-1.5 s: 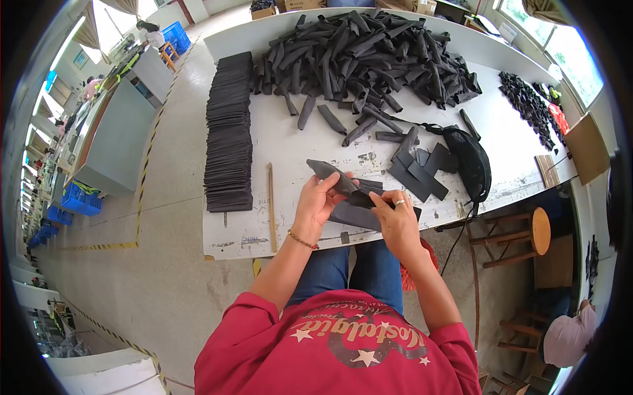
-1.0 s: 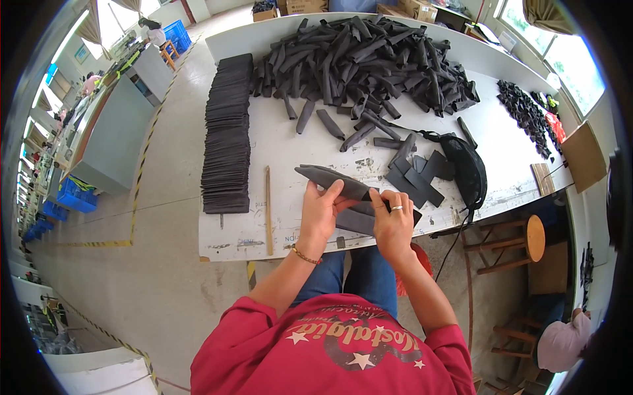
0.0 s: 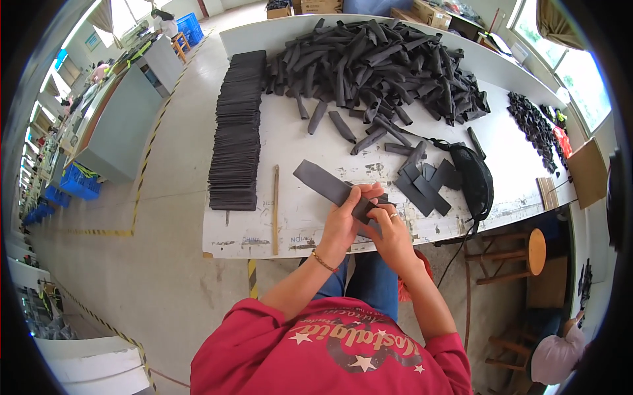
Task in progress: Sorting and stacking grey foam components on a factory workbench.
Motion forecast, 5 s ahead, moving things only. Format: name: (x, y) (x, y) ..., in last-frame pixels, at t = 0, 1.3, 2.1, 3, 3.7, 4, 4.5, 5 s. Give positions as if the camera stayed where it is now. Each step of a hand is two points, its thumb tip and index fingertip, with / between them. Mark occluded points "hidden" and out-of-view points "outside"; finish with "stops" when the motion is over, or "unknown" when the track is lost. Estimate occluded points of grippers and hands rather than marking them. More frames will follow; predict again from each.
grey fabric sleeve: (334, 189) (338, 189) (342, 189) (365, 205) stops
grey fabric sleeve: (318, 117) (318, 117) (318, 117) (318, 117) (306, 132) (310, 158) (337, 172) (347, 178)
flat dark insert strip: (432, 196) (432, 196) (432, 196) (432, 196) (427, 192) (414, 187) (378, 197) (387, 199)
left hand: (354, 187)/(368, 187) (341, 174)/(353, 167) (337, 172)/(353, 165) (298, 124)/(300, 128) (304, 133)/(303, 129) (306, 158)/(303, 153) (335, 169)/(338, 168) (350, 180)/(344, 175)
right hand: (370, 222)/(374, 211) (370, 210)/(372, 209) (375, 199)/(374, 203) (406, 209)/(412, 203) (426, 203)/(429, 200) (412, 201)/(421, 194) (371, 214)/(375, 200) (384, 206)/(385, 196)

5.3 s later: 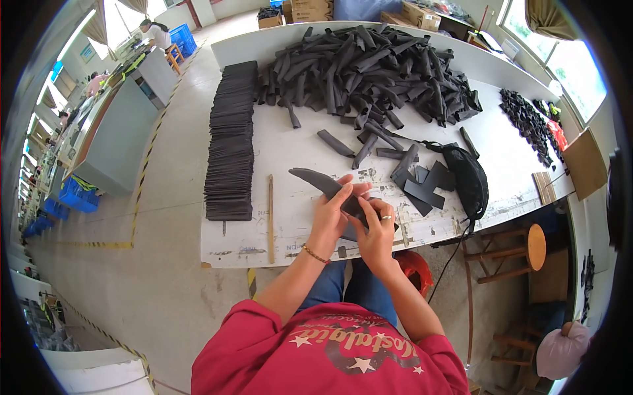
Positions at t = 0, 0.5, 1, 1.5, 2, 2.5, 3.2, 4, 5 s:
grey fabric sleeve: (326, 185) (322, 191) (324, 196) (326, 195) (327, 197) (329, 193) (358, 206) (346, 214) (346, 214)
grey fabric sleeve: (336, 144) (336, 144) (336, 144) (336, 144) (336, 144) (336, 144) (336, 144) (334, 146) (309, 176)
flat dark insert strip: (424, 195) (424, 195) (424, 195) (424, 195) (424, 195) (424, 195) (424, 195) (417, 196) (372, 213)
left hand: (347, 185)/(347, 179) (343, 185)/(358, 189) (343, 190)/(357, 191) (323, 181)/(338, 175) (326, 182)/(340, 177) (325, 179)/(340, 172) (307, 178)/(311, 179) (325, 140)/(323, 143) (310, 179)/(316, 174)
right hand: (357, 218)/(363, 199) (355, 217)/(358, 209) (365, 220)/(366, 216) (359, 218)/(361, 216) (359, 219)/(362, 215) (367, 207)/(368, 207) (393, 202)/(390, 208) (420, 206)/(426, 195) (369, 227)/(379, 208)

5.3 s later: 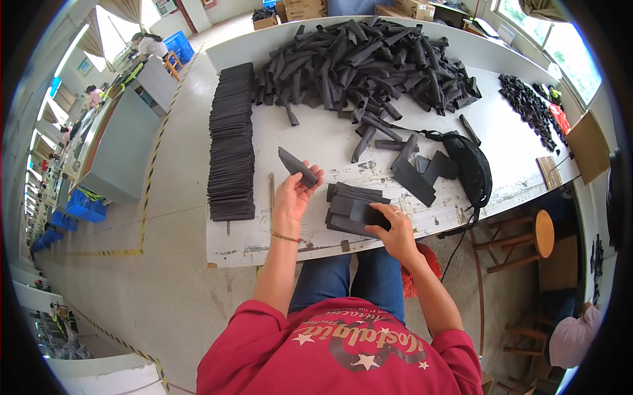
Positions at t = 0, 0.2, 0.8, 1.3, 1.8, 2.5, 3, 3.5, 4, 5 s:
grey fabric sleeve: (298, 167) (296, 171) (317, 175) (326, 180) (321, 180) (331, 190) (333, 186) (333, 188) (331, 186) (346, 194)
flat dark insert strip: (370, 214) (363, 218) (359, 193) (370, 193) (358, 204) hidden hidden hidden hidden hidden
left hand: (303, 174)/(307, 165) (304, 173)/(305, 169) (323, 171)/(325, 171) (332, 177)/(332, 173) (339, 175)/(346, 173) (344, 184)/(358, 181) (335, 174)/(349, 171) (332, 175)/(346, 170) (330, 170)/(345, 164) (314, 172)/(321, 171)
right hand: (370, 228)/(374, 205) (366, 228)/(368, 208) (356, 207)/(355, 192) (367, 200)/(367, 189) (352, 214)/(360, 195) (363, 217)/(364, 210) (366, 210)/(368, 206) (363, 209)/(365, 204) (374, 194)/(371, 199) (367, 205)/(372, 199)

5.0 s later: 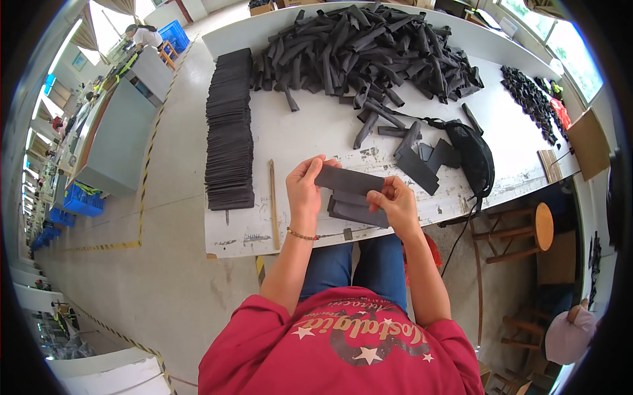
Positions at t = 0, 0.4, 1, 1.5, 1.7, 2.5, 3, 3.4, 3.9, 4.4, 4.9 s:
grey fabric sleeve: (350, 182) (365, 192) (361, 204) (361, 204) (361, 204) (361, 204) hidden hidden hidden hidden hidden
grey fabric sleeve: (291, 100) (291, 100) (291, 100) (300, 129) (313, 147) (343, 169) (339, 170) (332, 169) (330, 173) stops
flat dark insert strip: (418, 172) (418, 172) (416, 171) (415, 168) (414, 185) (386, 193) (385, 191) (373, 196) (376, 193) (370, 195) (366, 199)
left hand: (317, 158)/(324, 157) (321, 157)/(328, 159) (288, 100)/(284, 107) (297, 134)/(300, 134) (312, 146)/(314, 146) (349, 167)/(349, 167) (358, 173)/(350, 161) (356, 172)/(361, 166) (364, 173)/(367, 163) (350, 164)/(363, 170) (356, 168)/(370, 180)
right hand: (371, 193)/(376, 187) (391, 195)/(390, 196) (410, 187)/(416, 173) (421, 178)/(426, 175) (408, 189)/(417, 184) (379, 202)/(383, 193) (375, 197)/(381, 184) (364, 198)/(371, 185) (369, 194)/(374, 181) (370, 208)/(377, 197) (363, 206)/(366, 194)

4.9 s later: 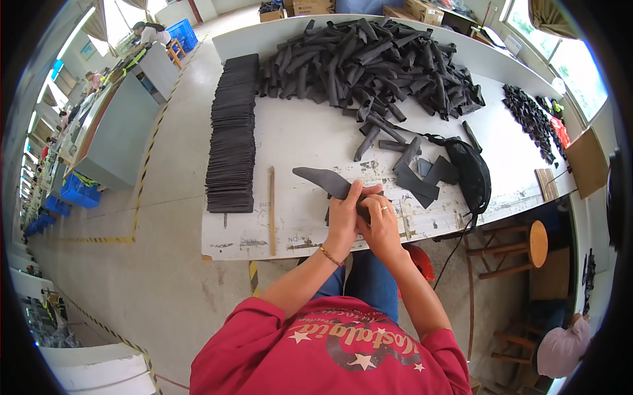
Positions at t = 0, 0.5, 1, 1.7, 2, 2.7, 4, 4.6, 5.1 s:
grey fabric sleeve: (332, 184) (336, 190) (339, 185) (336, 185) (335, 185) (341, 194) (358, 215) stops
grey fabric sleeve: (366, 143) (366, 143) (366, 143) (366, 143) (366, 143) (366, 143) (362, 144) (338, 149) (338, 166)
flat dark insert strip: (417, 186) (417, 186) (417, 186) (417, 186) (417, 186) (417, 186) (413, 182) (413, 190) (369, 192)
left hand: (357, 180)/(370, 192) (351, 176)/(364, 181) (344, 174)/(358, 172) (344, 177)/(357, 175) (336, 174)/(352, 170) (315, 173)/(324, 170) (359, 135)/(353, 136) (342, 151)/(332, 142) (347, 180)/(348, 166)
right hand: (362, 216)/(365, 206) (368, 221)/(372, 212) (369, 213)/(370, 206) (364, 210)/(364, 205) (358, 207)/(362, 203) (367, 203)/(371, 200) (416, 194)/(423, 180) (418, 196)/(422, 191) (365, 206)/(375, 186)

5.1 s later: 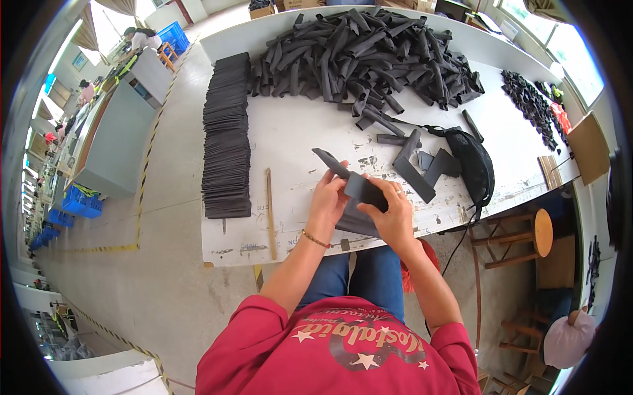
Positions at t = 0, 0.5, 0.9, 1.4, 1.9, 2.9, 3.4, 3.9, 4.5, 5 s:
grey fabric sleeve: (333, 165) (332, 170) (340, 177) (343, 178) (311, 163) (327, 177) (333, 182) (329, 184) (333, 193) (334, 189)
flat dark insert strip: (367, 192) (372, 193) (366, 203) (373, 209) (356, 180) (368, 202) (378, 194) (363, 210) hidden hidden
left hand: (343, 179)/(344, 164) (344, 187)/(348, 172) (365, 209)/(364, 185) (366, 211)/(368, 187) (339, 173)/(340, 158) (334, 169)/(336, 173) (343, 175)/(344, 175) (347, 183)/(362, 182) (342, 181)/(357, 178) (338, 178)/(353, 174)
right hand: (363, 206)/(373, 185) (363, 207)/(373, 183) (365, 221)/(365, 197) (374, 222)/(368, 203) (408, 192)/(425, 176) (371, 212)/(370, 199) (374, 206)/(375, 194) (359, 219)/(363, 204) (368, 220)/(371, 210) (367, 212)/(369, 207)

